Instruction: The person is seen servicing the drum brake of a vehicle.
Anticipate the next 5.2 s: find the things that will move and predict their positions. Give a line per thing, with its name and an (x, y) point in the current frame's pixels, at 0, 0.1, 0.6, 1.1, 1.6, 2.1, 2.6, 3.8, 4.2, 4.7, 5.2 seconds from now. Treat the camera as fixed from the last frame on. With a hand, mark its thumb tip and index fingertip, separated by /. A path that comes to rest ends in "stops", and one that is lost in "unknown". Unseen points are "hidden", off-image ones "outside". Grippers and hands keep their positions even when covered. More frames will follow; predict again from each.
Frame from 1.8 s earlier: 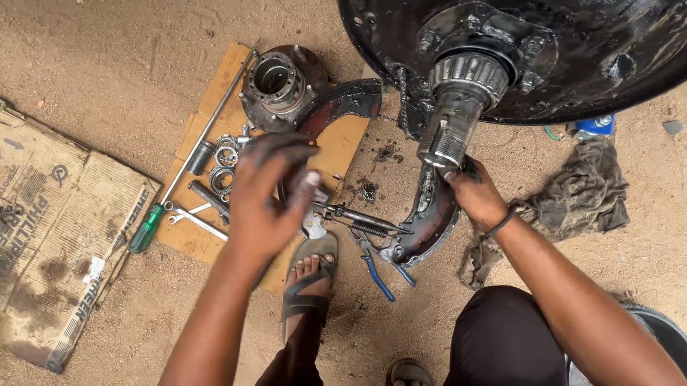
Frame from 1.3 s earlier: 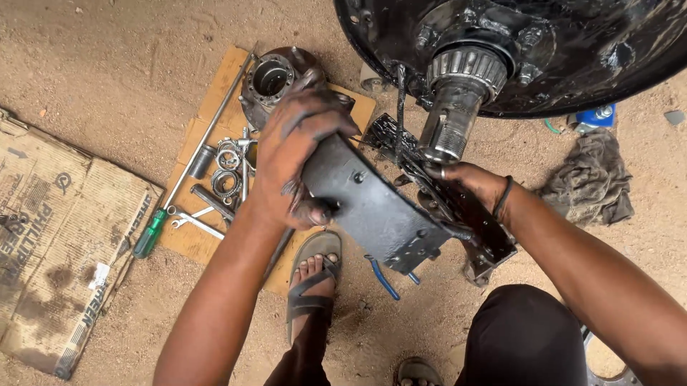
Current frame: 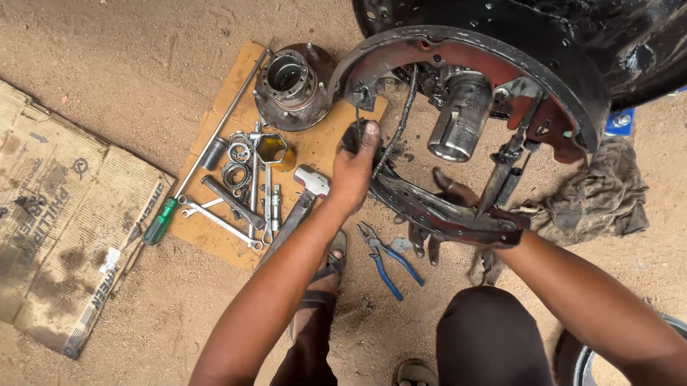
curved brake shoe with handbrake lever: (419, 209) (410, 197) (394, 187) (381, 200) (378, 204) (366, 212) (352, 205) (351, 204) (349, 208) (336, 210) (333, 200)
curved brake shoe with red web: (483, 54) (473, 47) (475, 94) stops
left hand: (372, 132)/(378, 135) (365, 123)/(366, 133) (367, 124)/(359, 145) (377, 135)/(364, 137) (370, 150)/(378, 139) (377, 152)/(377, 141) (382, 169)/(373, 151) (387, 172)/(379, 147) (381, 176)/(372, 152) (374, 179)/(356, 142) (361, 188)/(334, 133)
right hand: (436, 185)/(399, 223) (454, 204)/(420, 219) (393, 201)/(394, 169) (369, 199)/(376, 176) (359, 208)/(377, 184) (364, 205)/(379, 179) (365, 200)/(385, 183) (360, 196)/(383, 179) (357, 208)/(380, 183) (349, 207)/(372, 183) (365, 217)/(383, 193)

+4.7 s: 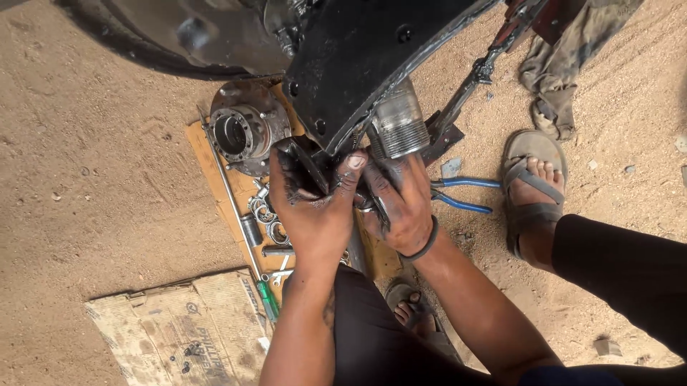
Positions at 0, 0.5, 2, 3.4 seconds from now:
curved brake shoe with handbrake lever: (363, 182) (369, 176) (377, 158) (385, 140)
dirty brown rag: (564, 59) (564, 59) outside (599, 37)
left hand: (357, 158)/(303, 131) (356, 172)/(277, 137) (346, 158)/(255, 125) (545, 99)/(565, 106)
right hand: (363, 198)/(362, 155) (385, 208)/(385, 155) (554, 71)/(584, 43) (537, 125)/(517, 114)

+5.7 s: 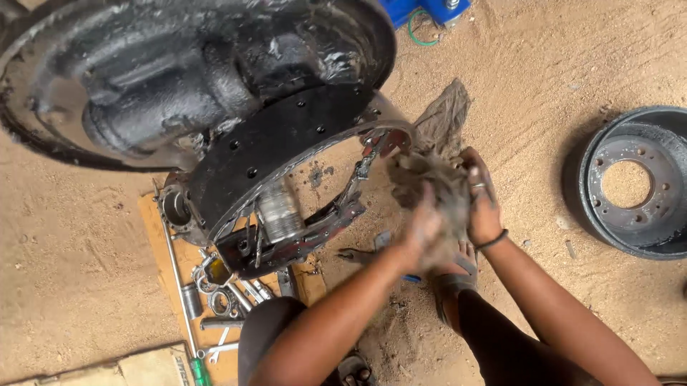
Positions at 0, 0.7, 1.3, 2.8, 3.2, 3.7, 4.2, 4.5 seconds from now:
dirty brown rag: (435, 172) (424, 155) (428, 163) (431, 176) (426, 178) (425, 166) (427, 177) (421, 187)
left hand: (432, 200)/(449, 216) (406, 191)/(424, 197) (420, 199)/(421, 197) (418, 196)/(425, 199) (402, 178)/(428, 183) (401, 196)/(406, 193) (433, 218)/(428, 218) (415, 235)/(412, 226)
right hand: (475, 187)/(465, 160) (408, 217)/(407, 186) (422, 222)/(412, 216) (428, 244)/(424, 236) (415, 233)/(405, 220) (406, 226)/(403, 192) (429, 229)/(425, 219) (413, 233)/(406, 215)

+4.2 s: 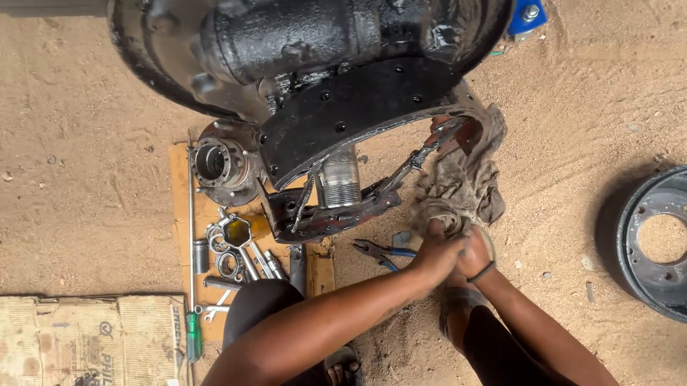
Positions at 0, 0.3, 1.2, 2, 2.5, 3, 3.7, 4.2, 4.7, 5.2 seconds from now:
curved brake shoe with handbrake lever: (327, 222) (327, 222) (327, 222) (327, 222) (327, 222) (327, 222) (327, 222) (327, 222) (286, 242) (298, 232)
dirty brown rag: (462, 188) (457, 197) (442, 191) (437, 217) (510, 254) (565, 292) (522, 255) (398, 328) (405, 365) (405, 365)
left hand: (465, 232)/(457, 230) (447, 246)/(442, 236) (212, 287)/(204, 257) (256, 298)/(255, 291) (284, 276)/(289, 270) (290, 294)/(295, 288) (304, 354)/(300, 331) (267, 334)/(260, 319) (213, 226)/(221, 200) (265, 220)/(231, 197)
right hand: (450, 240)/(448, 229) (435, 241)/(432, 221) (455, 197)/(449, 189) (461, 234)/(456, 230) (546, 268)/(552, 243) (611, 308)/(594, 292) (594, 308)/(585, 300) (424, 358)/(396, 335) (307, 267)/(305, 229) (286, 248)/(304, 222)

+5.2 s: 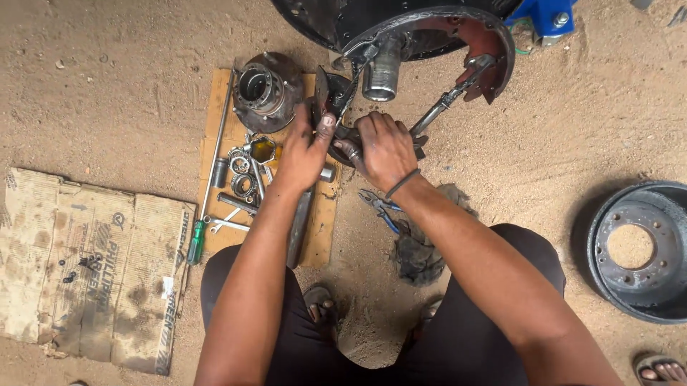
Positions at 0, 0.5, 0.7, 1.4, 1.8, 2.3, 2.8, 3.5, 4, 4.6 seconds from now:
curved brake shoe with handbrake lever: (349, 145) (348, 149) (348, 146) (360, 148) (359, 143) (355, 152) (359, 155) (370, 147) (361, 143) (360, 154)
curved brake shoe with red web: (445, 21) (445, 21) (445, 21) (445, 21) (472, 9) (444, 34) (389, 48) (372, 46) (396, 32) (423, 22)
left hand: (329, 122)/(299, 107) (322, 92)/(306, 87) (319, 85)/(310, 84) (325, 91)/(304, 81) (326, 86)/(304, 82) (318, 75)/(323, 72) (314, 81)/(322, 81) (311, 89)/(339, 79) (313, 89)/(344, 84) (309, 75)/(346, 76)
right hand: (340, 148)/(361, 130) (346, 130)/(361, 129) (346, 134)/(359, 126) (416, 88)/(425, 93) (504, 23)/outside (458, 77)/(487, 31) (420, 83)/(438, 36) (389, 77)/(414, 25) (414, 65)/(435, 25) (445, 53)/(449, 24)

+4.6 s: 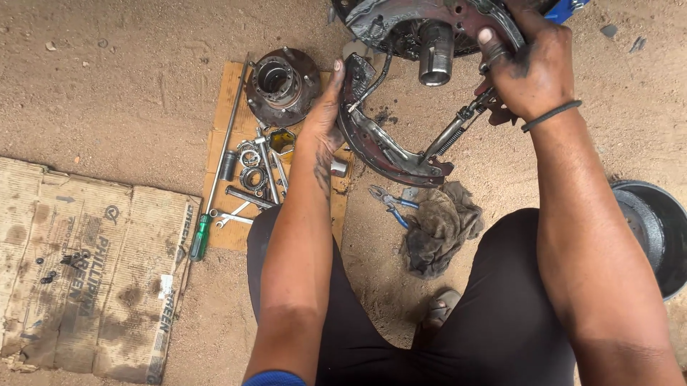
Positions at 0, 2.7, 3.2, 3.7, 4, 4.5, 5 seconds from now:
curved brake shoe with handbrake lever: (370, 145) (363, 135) (367, 138) (359, 140) (356, 138) (361, 135) (354, 132)
curved brake shoe with red web: (462, 13) hidden hidden (469, 135) (489, 69) (501, 73) (477, 48)
left hand: (335, 60)/(359, 69) (352, 47)/(339, 48) (354, 57)/(343, 63) (356, 54)/(347, 58) stops

